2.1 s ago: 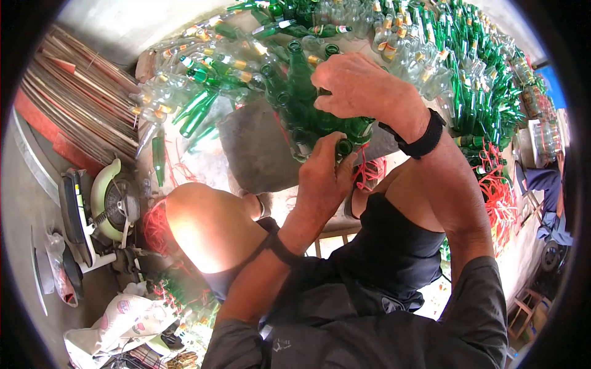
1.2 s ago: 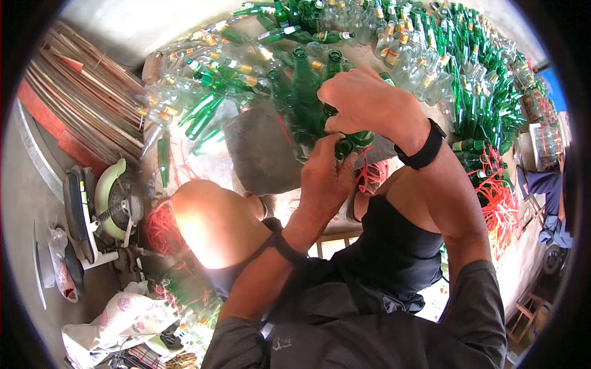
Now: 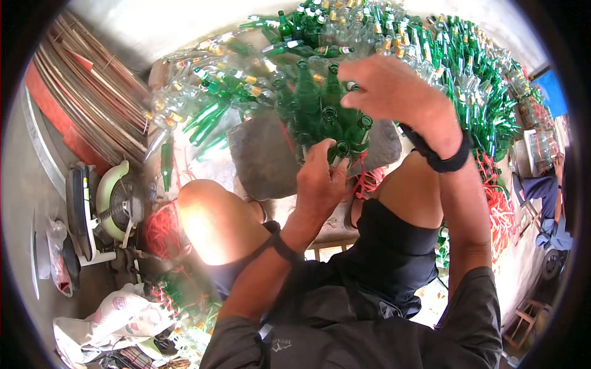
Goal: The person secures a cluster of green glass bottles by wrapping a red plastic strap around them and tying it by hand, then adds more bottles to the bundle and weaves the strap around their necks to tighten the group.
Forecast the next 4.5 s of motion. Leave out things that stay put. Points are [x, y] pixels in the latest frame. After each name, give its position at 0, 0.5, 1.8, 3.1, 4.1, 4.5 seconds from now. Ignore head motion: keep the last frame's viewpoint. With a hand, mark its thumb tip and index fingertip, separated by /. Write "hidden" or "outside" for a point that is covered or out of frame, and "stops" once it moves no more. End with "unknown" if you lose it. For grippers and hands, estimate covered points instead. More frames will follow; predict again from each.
green glass bottle: hidden hidden [464, 92] [302, 71] [303, 91] [308, 95]
left hand: [343, 160]/[332, 142] [344, 164]/[334, 146] [340, 169]/[329, 148] [337, 139]/[334, 113] [336, 139]/[333, 117] [337, 140]/[334, 118]
right hand: [352, 97]/[355, 81] [445, 110]/[448, 108] [498, 91]/[500, 92] [315, 41]/[330, 37] [307, 75]/[319, 69] [312, 82]/[323, 76]

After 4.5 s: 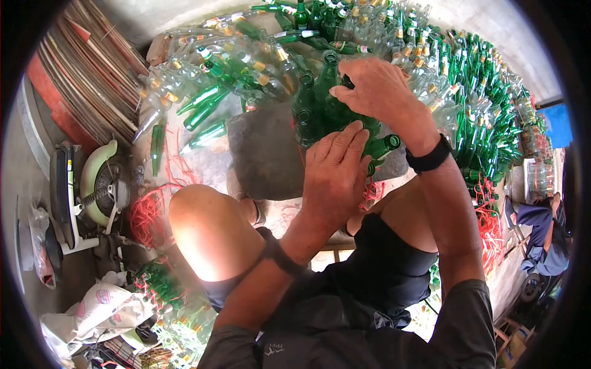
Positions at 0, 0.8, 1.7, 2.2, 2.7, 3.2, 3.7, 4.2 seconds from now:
red plastic strap: [373, 191] [373, 191] [373, 191] [373, 191] [373, 191] [373, 191] [373, 191] [360, 202]
right hand: [342, 85]/[355, 80] [334, 93]/[347, 84] [333, 98]/[348, 90] [333, 94]/[345, 89] [372, 87]/[370, 76] [429, 159]/[421, 158] [400, 185]/[394, 173] [400, 179]/[395, 164]

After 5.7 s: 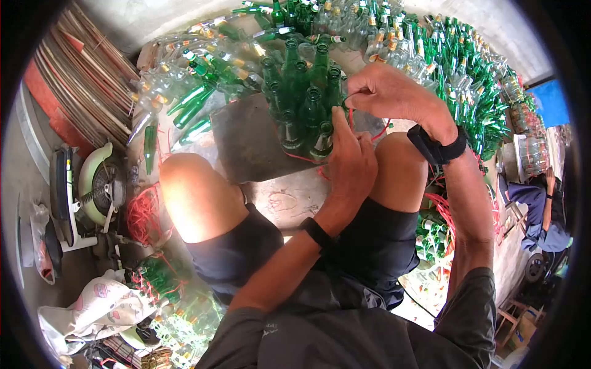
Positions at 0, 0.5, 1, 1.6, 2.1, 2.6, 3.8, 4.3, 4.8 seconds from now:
red plastic strap: [374, 135] [380, 124] [391, 125] [374, 141] [336, 123] [374, 130] [346, 115] [289, 84] [272, 90]
left hand: [363, 135]/[337, 109] [362, 124]/[339, 102] [360, 122]/[338, 103] [361, 132]/[339, 108] [373, 145]/[360, 110] [368, 141]/[367, 133] [337, 151]/[340, 147] [310, 148]/[320, 146] [301, 147]/[309, 144]
right hand: [356, 100]/[372, 99] [347, 91]/[361, 91] [357, 89]/[375, 91] [369, 110]/[376, 111] [380, 134]/[379, 131] [406, 127]/[417, 127] [410, 81]/[417, 89] [350, 56]/[364, 65] [355, 59]/[364, 61]

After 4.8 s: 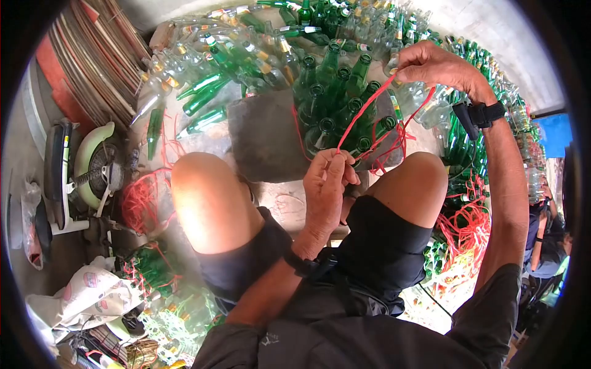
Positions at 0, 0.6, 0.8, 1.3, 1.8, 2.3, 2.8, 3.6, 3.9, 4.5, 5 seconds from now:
red plastic strap: [364, 106] [386, 120] [399, 122] [407, 129] [415, 124] [394, 124] [368, 120] [375, 121] [377, 110] [367, 90] [344, 84]
left hand: [339, 158]/[347, 156] [337, 154]/[347, 156] [338, 156]/[348, 159] [337, 155]/[344, 158] [338, 157]/[344, 157] [338, 156]/[345, 155] [337, 156]/[344, 156] [339, 157]/[344, 156] [335, 156]/[343, 155] [334, 153]/[340, 153] [328, 150]/[333, 148]
right hand: [402, 79]/[409, 81] [435, 101]/[447, 106] [455, 113]/[461, 120] [468, 128]/[464, 127] [484, 132]/[479, 133] [458, 145]/[456, 131] [392, 147]/[392, 131] [408, 127]/[408, 127] [418, 101]/[413, 103] [428, 77]/[419, 82] [392, 61]/[397, 70]

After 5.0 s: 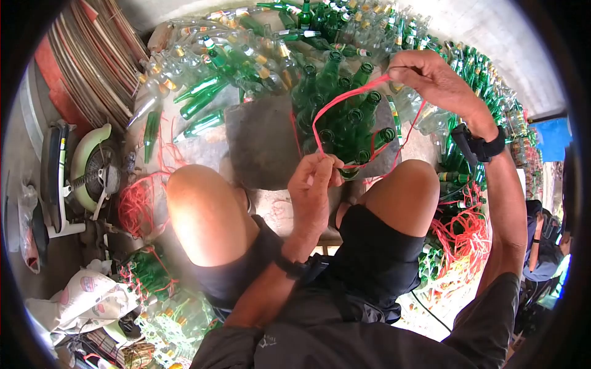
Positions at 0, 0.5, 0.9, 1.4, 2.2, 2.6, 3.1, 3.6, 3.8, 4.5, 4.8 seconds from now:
red plastic strap: [345, 95] [303, 94] [304, 100] [307, 103] [307, 112] [307, 110] [310, 111] [308, 116] [309, 116] [320, 141] [322, 139]
left hand: [327, 161]/[333, 160] [320, 154]/[325, 153] [319, 153]/[324, 152] [322, 152]/[327, 154] [353, 170]/[342, 152] [360, 166]/[351, 148] [361, 166]/[354, 146] [356, 165]/[351, 144] [354, 164]/[349, 144] [346, 160]/[343, 141] [341, 157]/[343, 137]
right hand: [395, 72]/[399, 82] [318, 46]/[325, 43] [305, 55]/[318, 50] [321, 50]/[334, 52] [377, 78]/[381, 86] [395, 102]/[393, 99] [392, 147]/[394, 112] [383, 151]/[396, 128] [383, 150]/[398, 134] [377, 152]/[386, 137] [377, 152]/[386, 138]

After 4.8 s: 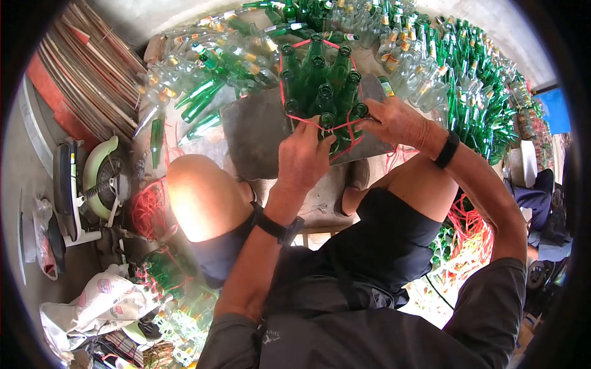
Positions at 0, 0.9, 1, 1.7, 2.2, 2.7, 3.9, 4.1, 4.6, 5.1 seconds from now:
red plastic strap: [305, 121] [307, 124] [311, 126] [319, 132] [322, 132] [321, 133] [322, 134] stops
left hand: [326, 136]/[323, 116] [325, 141]/[316, 130] [333, 157]/[325, 144] [353, 129]/[345, 107] [355, 127]/[344, 106] [364, 132]/[344, 110] [359, 128]/[344, 107] [366, 128]/[343, 103] [359, 123]/[350, 111] [359, 122]/[354, 114]
right hand: [363, 128]/[370, 113] [360, 129]/[373, 116] [357, 129]/[371, 117] [370, 133]/[374, 128] [371, 132]/[374, 125] [368, 145]/[369, 142] [346, 112]/[348, 105] [345, 111]/[348, 103] [339, 101]/[353, 93] [352, 96]/[363, 89]

